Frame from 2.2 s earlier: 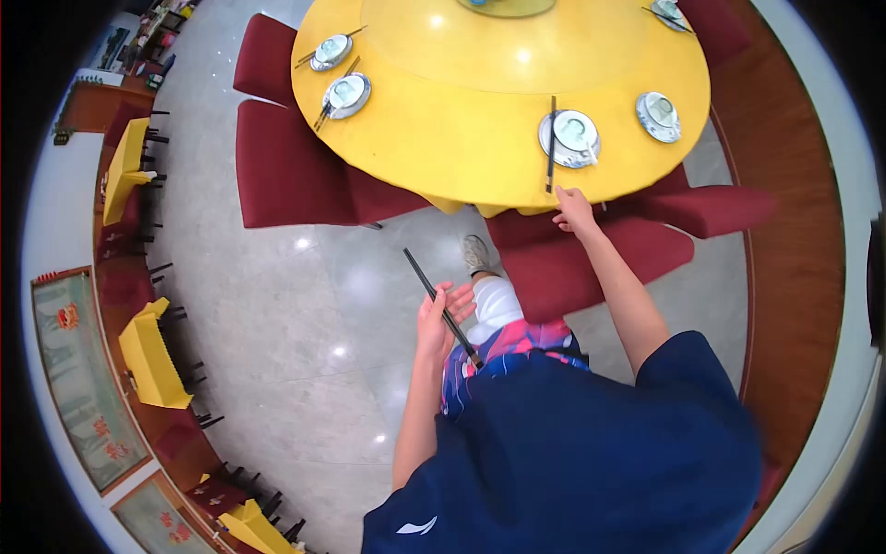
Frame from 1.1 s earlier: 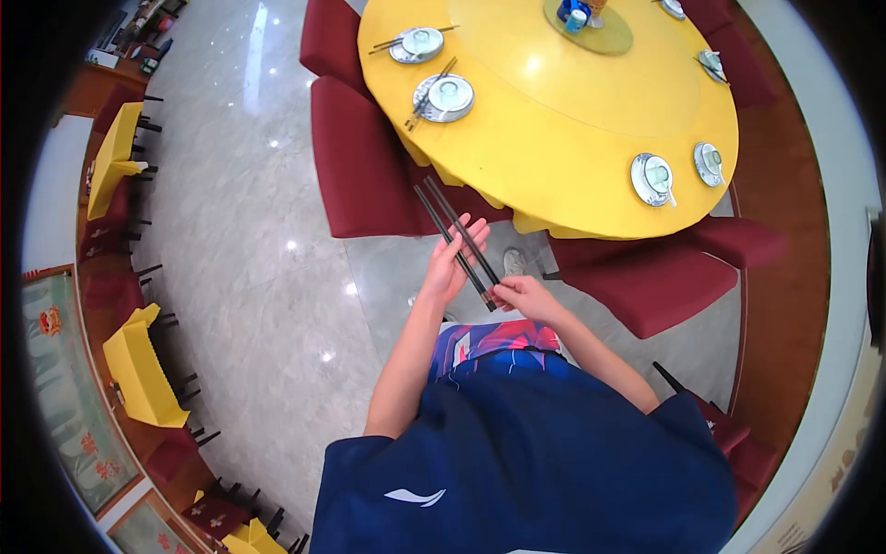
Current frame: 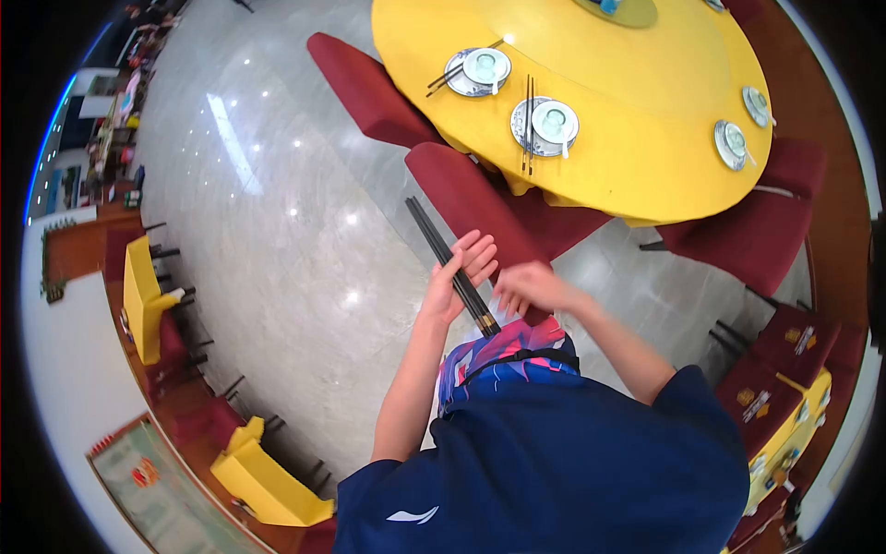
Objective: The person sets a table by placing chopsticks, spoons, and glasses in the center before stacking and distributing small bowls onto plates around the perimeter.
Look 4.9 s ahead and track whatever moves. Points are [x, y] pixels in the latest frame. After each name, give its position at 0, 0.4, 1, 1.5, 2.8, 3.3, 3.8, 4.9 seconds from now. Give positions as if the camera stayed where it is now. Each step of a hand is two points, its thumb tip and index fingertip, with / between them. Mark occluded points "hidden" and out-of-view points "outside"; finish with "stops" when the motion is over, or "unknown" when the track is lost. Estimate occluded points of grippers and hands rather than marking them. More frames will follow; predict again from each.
bundle of black chopsticks: [453, 266] [385, 229] [311, 158] [323, 94] [358, 5] [367, 8] [351, 9] outside
pair of black chopsticks: [529, 125] [527, 116] [454, 110] hidden hidden hidden hidden hidden
pair of black chopsticks: [464, 68] [464, 68] [464, 68] [464, 68] [464, 68] [464, 68] [470, 66] outside
left hand: [459, 248]/[475, 233] [390, 212]/[405, 193] [313, 143]/[337, 129] [327, 81]/[352, 76] outside outside outside outside
right hand: [503, 278]/[499, 295] [520, 149]/[519, 159] [433, 175]/[432, 178] [325, 141]/[322, 147] [360, 43]/[364, 39] [377, 36]/[375, 37] [437, 78]/[444, 98] outside/[302, 9]

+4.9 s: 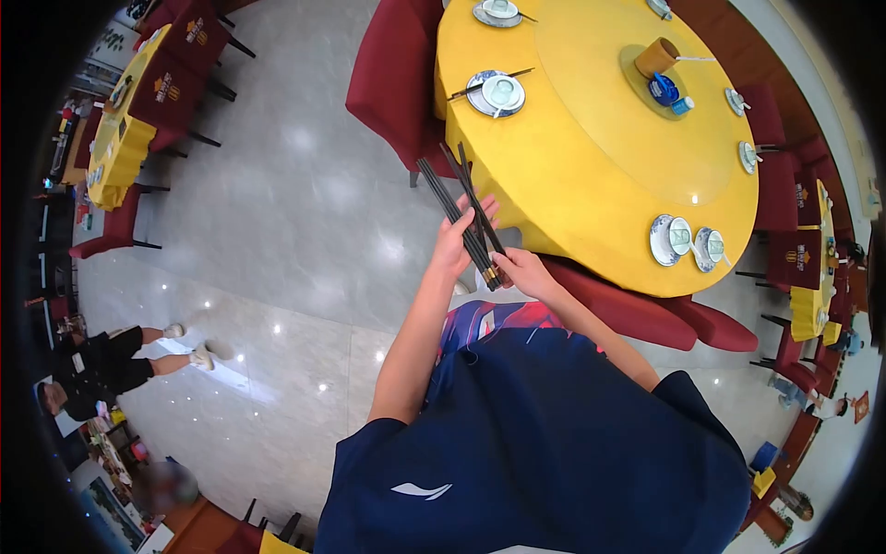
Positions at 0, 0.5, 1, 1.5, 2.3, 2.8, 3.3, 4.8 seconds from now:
bundle of black chopsticks: [458, 224] [442, 126] [432, 88] [353, 52] [329, 21] outside outside outside
pair of black chopsticks: [490, 83] [490, 83] [490, 83] [492, 85] [355, 24] hidden hidden hidden
left hand: [472, 208]/[477, 189] [458, 115]/[463, 111] [442, 83]/[448, 82] [359, 45]/[376, 45] [336, 13]/[353, 10] outside outside outside
right hand: [494, 255]/[497, 269] [461, 161]/[453, 178] [452, 98]/[448, 114] [465, 91]/[458, 99] [334, 53]/[332, 61] [352, 3]/[349, 10] outside outside/[470, 1]

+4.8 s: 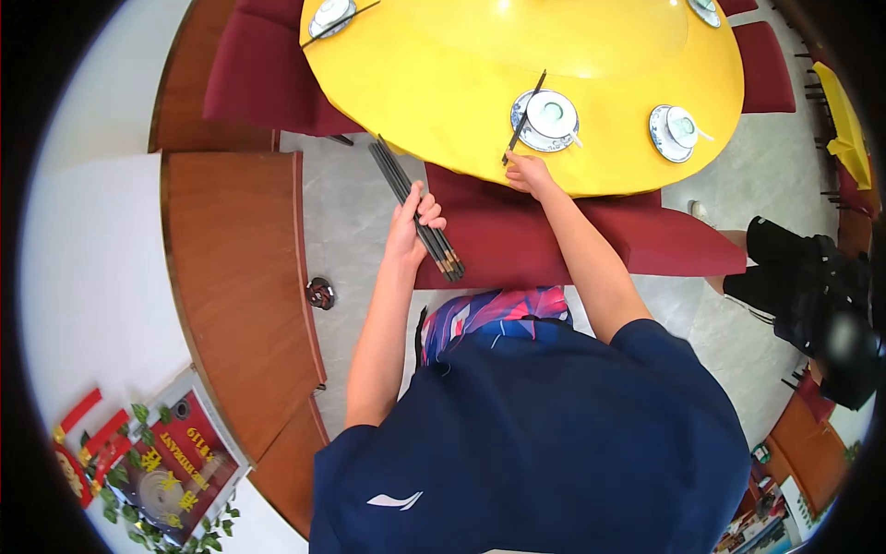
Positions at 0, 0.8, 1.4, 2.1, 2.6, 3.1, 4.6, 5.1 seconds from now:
bundle of black chopsticks: [417, 211] [384, 187] [310, 237] [304, 222] [293, 162] [244, 146] [226, 62] [236, 45]
pair of black chopsticks: [525, 118] [443, 149] hidden hidden hidden hidden hidden hidden
pair of black chopsticks: [341, 24] [341, 24] [341, 24] [341, 24] [341, 24] [341, 24] [340, 28] [272, 42]
left hand: [415, 187]/[420, 188] [386, 166]/[408, 159] [304, 228]/[325, 219] [311, 210]/[320, 213] [307, 150]/[305, 163] [253, 140]/[263, 153] [234, 48]/[247, 50] [238, 36]/[253, 40]
right hand: [506, 152]/[511, 159] [421, 214]/[423, 217] [327, 281]/[335, 279] [283, 143]/[291, 161] [290, 96]/[288, 99] [246, 86]/[253, 79] [304, 39]/[305, 43] [230, 72]/[236, 72]

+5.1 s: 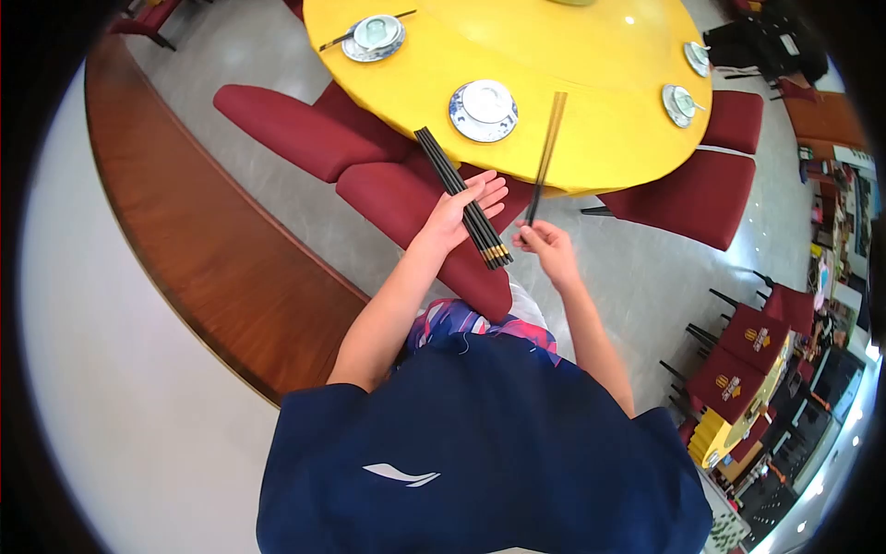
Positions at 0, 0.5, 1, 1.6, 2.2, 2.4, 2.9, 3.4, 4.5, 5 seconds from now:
bundle of black chopsticks: [464, 198] [487, 194] [494, 174] [389, 125] [391, 158] [395, 157] [344, 108] [226, 51] [260, 23] [245, 9]
pair of black chopsticks: [545, 159] [507, 179] hidden hidden hidden hidden hidden hidden hidden hidden
pair of black chopsticks: [367, 30] [367, 30] [367, 30] [367, 30] [367, 30] [367, 30] [367, 30] [367, 30] [299, 14] hidden
left hand: [479, 180]/[491, 174] [513, 184]/[520, 178] [512, 164]/[515, 171] [403, 118]/[424, 130] [409, 158]/[423, 170] [422, 155]/[430, 171] [363, 98]/[371, 114] [234, 34]/[249, 31] [268, 11]/[286, 15] outside/[264, 3]
right hand: [525, 229]/[517, 227] [508, 246]/[500, 249] [502, 206]/[488, 213] [426, 111]/[435, 116] [418, 72]/[406, 87] [419, 74]/[404, 85] [445, 61]/[420, 65] [324, 54]/[325, 62] [264, 51]/[263, 57] [223, 40]/[223, 48]

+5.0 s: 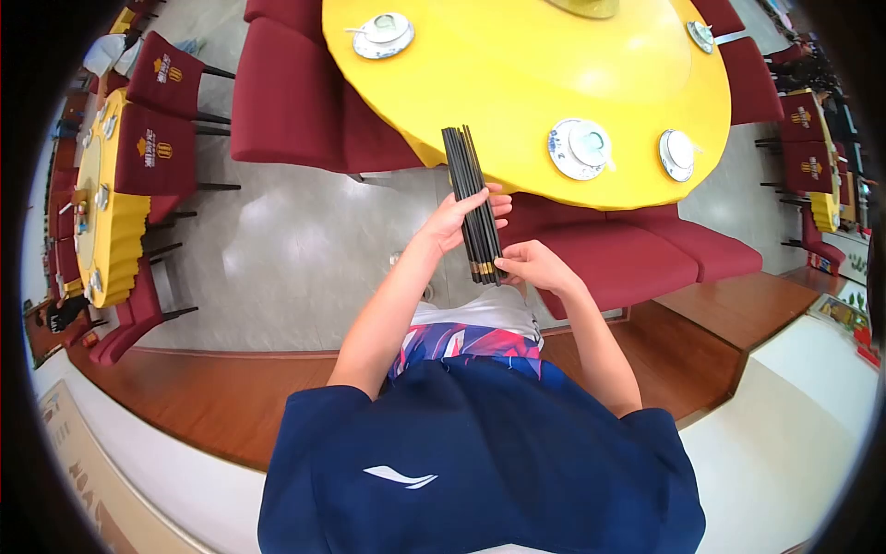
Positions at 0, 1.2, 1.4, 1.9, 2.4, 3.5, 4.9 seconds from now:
bundle of black chopsticks: [472, 205] [318, 113] [300, 76] [223, 66] [195, 36] outside outside
left hand: [485, 186]/[497, 184] [276, 126]/[299, 130] [253, 85]/[269, 92] [203, 65]/[207, 73] [180, 37]/[182, 42] outside outside
right hand: [500, 259]/[499, 266] [402, 28]/[389, 44] [368, 23]/[354, 34] [253, 29]/[243, 38] outside/[216, 7] outside outside

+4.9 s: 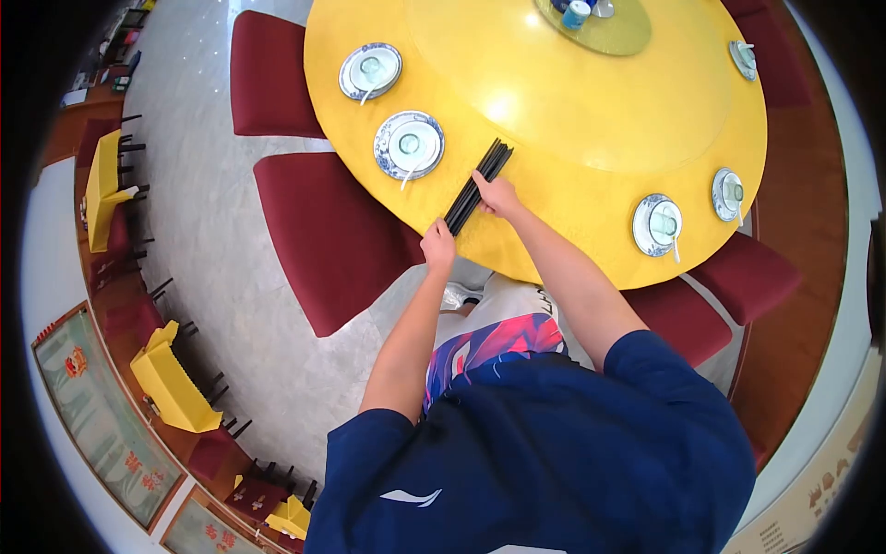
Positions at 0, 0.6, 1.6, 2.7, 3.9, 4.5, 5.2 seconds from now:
white ceramic spoon: [674, 244] [674, 244] [674, 244] [693, 251] [317, 268] [357, 290] [330, 356]
white ceramic spoon: [410, 170] [410, 170] [410, 170] [410, 170] [414, 173] [408, 242] [342, 345]
left hand: [440, 216]/[445, 227] [457, 219]/[440, 225] [436, 212]/[433, 209] [510, 243]/[509, 241] [296, 238]/[306, 238] [338, 260]/[359, 257] [321, 324]/[328, 338]
right hand: [470, 172]/[484, 204] [483, 182]/[488, 199] [533, 304]/[530, 307] [693, 273]/[683, 274] [386, 199]/[405, 206] [400, 292]/[391, 304] [332, 392]/[342, 397]

